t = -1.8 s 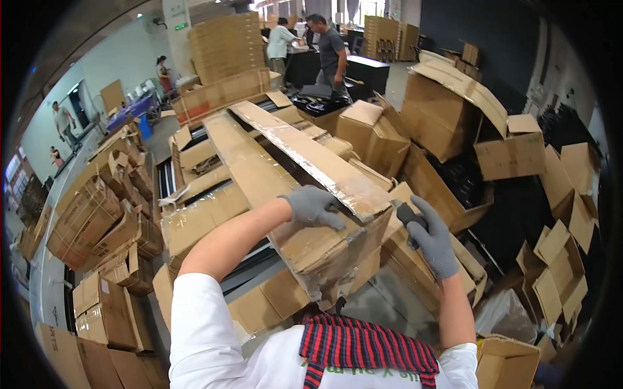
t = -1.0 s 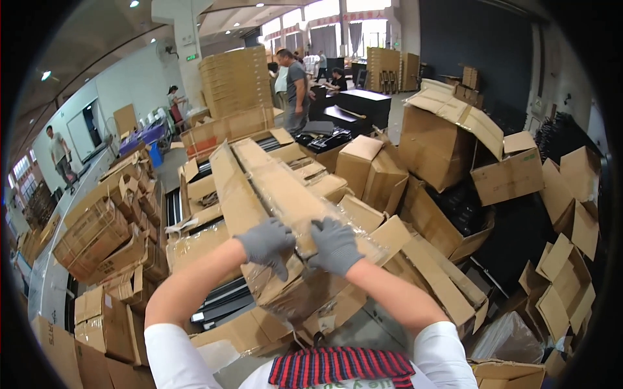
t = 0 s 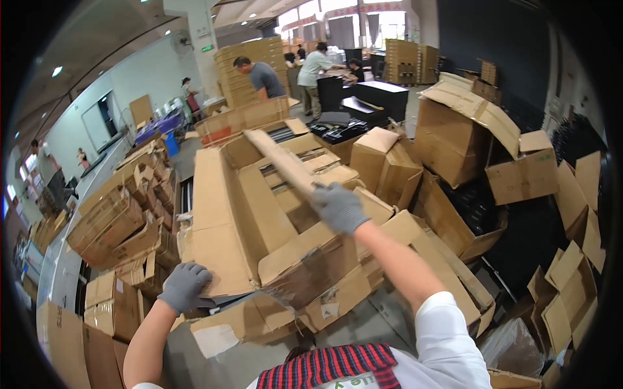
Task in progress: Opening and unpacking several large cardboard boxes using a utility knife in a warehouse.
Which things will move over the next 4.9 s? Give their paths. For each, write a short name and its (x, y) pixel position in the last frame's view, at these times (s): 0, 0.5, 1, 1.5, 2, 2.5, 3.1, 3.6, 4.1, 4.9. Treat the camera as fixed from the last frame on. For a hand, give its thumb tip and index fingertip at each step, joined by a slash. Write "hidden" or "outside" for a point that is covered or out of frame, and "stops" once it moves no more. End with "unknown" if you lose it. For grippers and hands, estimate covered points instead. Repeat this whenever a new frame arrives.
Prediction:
long taped cardboard box: (273, 214) (279, 201) (283, 206) (237, 215) (229, 231) (230, 213) (259, 205) (269, 204) (255, 196) (246, 266)
black utility knife: (319, 188) (337, 190) (354, 193) (371, 195) (222, 220) (258, 189) (301, 155) (322, 174) (304, 143) hidden
left hand: (212, 303)/(208, 280) (299, 262)/(279, 231) (283, 252)/(273, 232) (173, 315)/(177, 307) (234, 329)/(234, 313) (225, 212)/(202, 197) (262, 199)/(235, 178) (227, 211)/(223, 213) (141, 208)/(136, 210) (204, 307)/(206, 302)
right hand: (318, 203)/(321, 198) (360, 196)/(358, 194) (373, 206)/(368, 204) (371, 198)/(369, 189) (225, 223)/(226, 218) (235, 221)/(238, 216) (299, 172)/(300, 168) (318, 187)/(313, 183) (306, 159)/(299, 156) (313, 301)/(303, 299)

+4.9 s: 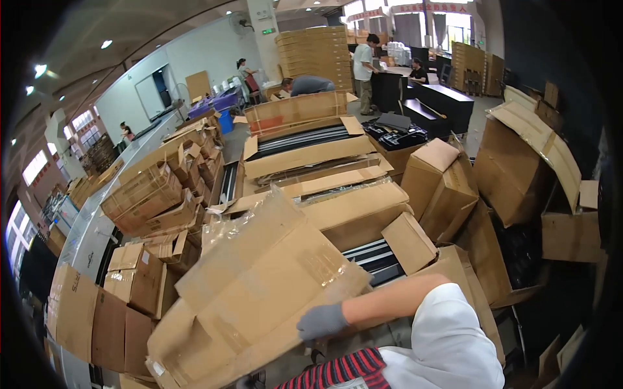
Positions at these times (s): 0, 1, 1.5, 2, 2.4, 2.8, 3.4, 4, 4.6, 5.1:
long taped cardboard box: (258, 287) (244, 276) (307, 173) (534, 80) (535, 139) stops
long taped cardboard box: (467, 287) (467, 287) (467, 287) (467, 287) (467, 287) (455, 307) (450, 299) (499, 228) (339, 184) (309, 256)
black utility knife: hidden hidden hidden hidden hidden hidden hidden (544, 238) (475, 212) (377, 183)
left hand: (208, 314)/(213, 308) outside (203, 388)/(186, 363) (512, 65)/(501, 56) (465, 219)/(460, 214) (440, 269)/(438, 264) (440, 269)/(437, 265) (477, 271)/(461, 253) (458, 259)/(473, 250) (342, 254)/(324, 249)
right hand: (315, 340)/(306, 336) (336, 302)/(335, 293) (425, 233)/(424, 219) (560, 164)/(563, 158) (523, 233)/(524, 232) (458, 326)/(459, 327) (459, 328)/(462, 327) (535, 250)/(533, 244) (494, 147)/(484, 139) (375, 196)/(378, 193)

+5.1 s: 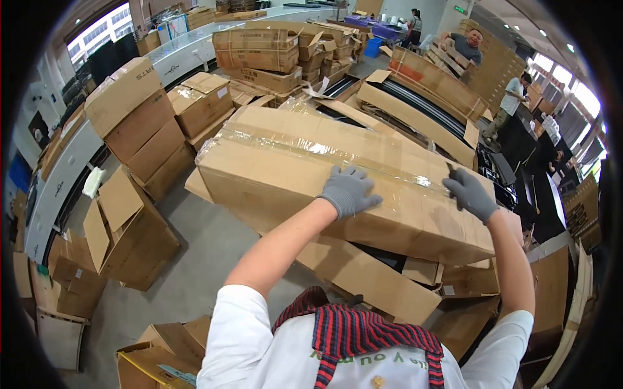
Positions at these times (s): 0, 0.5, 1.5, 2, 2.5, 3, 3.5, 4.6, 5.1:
long taped cardboard box: (350, 185) (325, 184) (341, 184) (347, 181) (348, 179) (349, 182) (357, 182) (424, 215) (430, 157)
black utility knife: (454, 175) (324, 146) (230, 143) (301, 155) (385, 176) (294, 148) (385, 186) hidden hidden
left hand: (377, 201)/(367, 185) (338, 227)/(336, 198) (342, 226)/(333, 205) (340, 233)/(337, 206) (335, 229)/(335, 197) (337, 228)/(337, 197) (335, 230)/(337, 197) (415, 210)/(398, 191) (396, 76)/(368, 77)
right hand: (443, 182)/(447, 185) (327, 152)/(327, 150) (240, 148)/(243, 148) (302, 164)/(304, 163) (392, 181)/(395, 181) (299, 152)/(303, 151) (396, 187)/(394, 186) (495, 249)/(495, 243) (511, 279)/(511, 277)

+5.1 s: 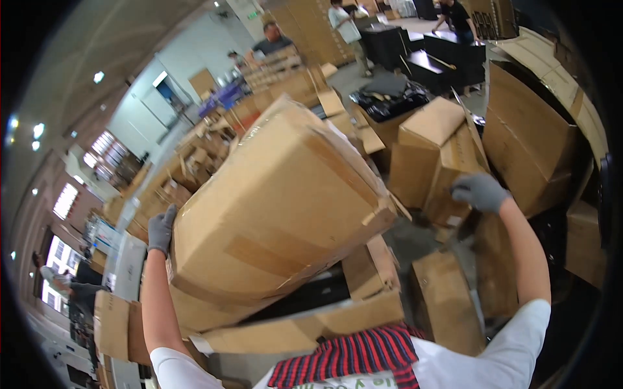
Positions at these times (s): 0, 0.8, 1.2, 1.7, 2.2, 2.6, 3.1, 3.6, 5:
long taped cardboard box: (277, 199) (283, 236) (284, 245) (284, 236) (288, 231) (288, 238) (276, 241) (265, 252) (244, 266)
black utility knife: hidden (390, 167) (380, 191) (377, 189) (376, 184) (371, 184) (337, 207) (299, 232) hidden
left hand: (176, 208)/(173, 224) (235, 242)/(229, 256) (253, 252)/(243, 263) (273, 261)/(259, 240) (305, 239)/(291, 230) (291, 234)/(290, 234) (282, 225)/(282, 230) (292, 244)/(285, 243) (276, 282)/(277, 258)
right hand: (456, 197)/(457, 193) (396, 168)/(394, 167) (385, 191)/(382, 189) (380, 190)/(378, 187) (379, 183)/(376, 184) (371, 182)/(370, 185) (413, 260)/(412, 258) (306, 234)/(302, 227) (408, 247)/(395, 244)

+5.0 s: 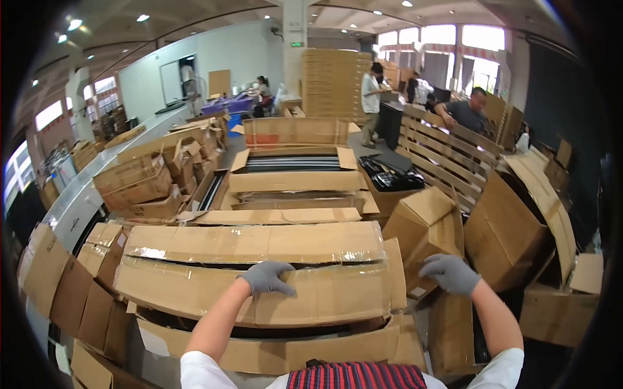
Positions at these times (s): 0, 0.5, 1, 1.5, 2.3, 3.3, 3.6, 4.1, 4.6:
long taped cardboard box: (255, 270) (216, 288) (192, 302) (187, 303) (132, 306) (156, 306) (161, 310) (184, 317) (170, 304)
left hand: (296, 295)/(291, 272) (231, 303)/(219, 292) (238, 337)/(229, 333) (260, 378)/(248, 368) (120, 260)/(122, 250) (117, 261)/(119, 258) (113, 260)/(114, 257) (111, 255)/(113, 252) (120, 247)/(122, 242)
right hand: (434, 276)/(424, 273) (280, 281)/(268, 244) (248, 267)/(234, 253) (255, 167)/(257, 166) (196, 310)/(180, 293) (105, 285)/(106, 289) (108, 282)/(109, 285) (117, 341)/(124, 342) (206, 334)/(210, 320)

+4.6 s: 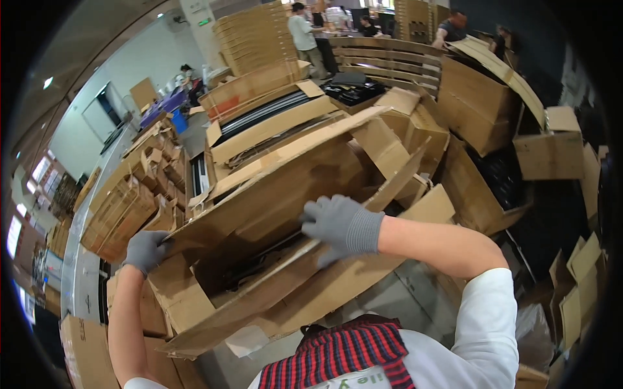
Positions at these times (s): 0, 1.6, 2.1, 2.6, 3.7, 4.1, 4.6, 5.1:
long taped cardboard box: (287, 229) (400, 24) (521, 36) (510, 61) (505, 61) stops
black utility knife: hidden hidden hidden hidden (480, 251) (473, 245) (460, 212) hidden
left hand: (172, 245)/(171, 240) (327, 105)/(304, 87) (507, 103)/(501, 92) (402, 152)/(392, 151) (426, 207)/(415, 204) (427, 222)/(411, 208) (408, 243)/(392, 235) (399, 225)/(388, 218)
right hand: (323, 251)/(318, 234) (475, 63)/(474, 54) (525, 57)/(522, 51) (522, 99)/(521, 95) (481, 256)/(480, 257) (474, 250)/(473, 249) (460, 214)/(462, 217) (438, 159)/(433, 159)

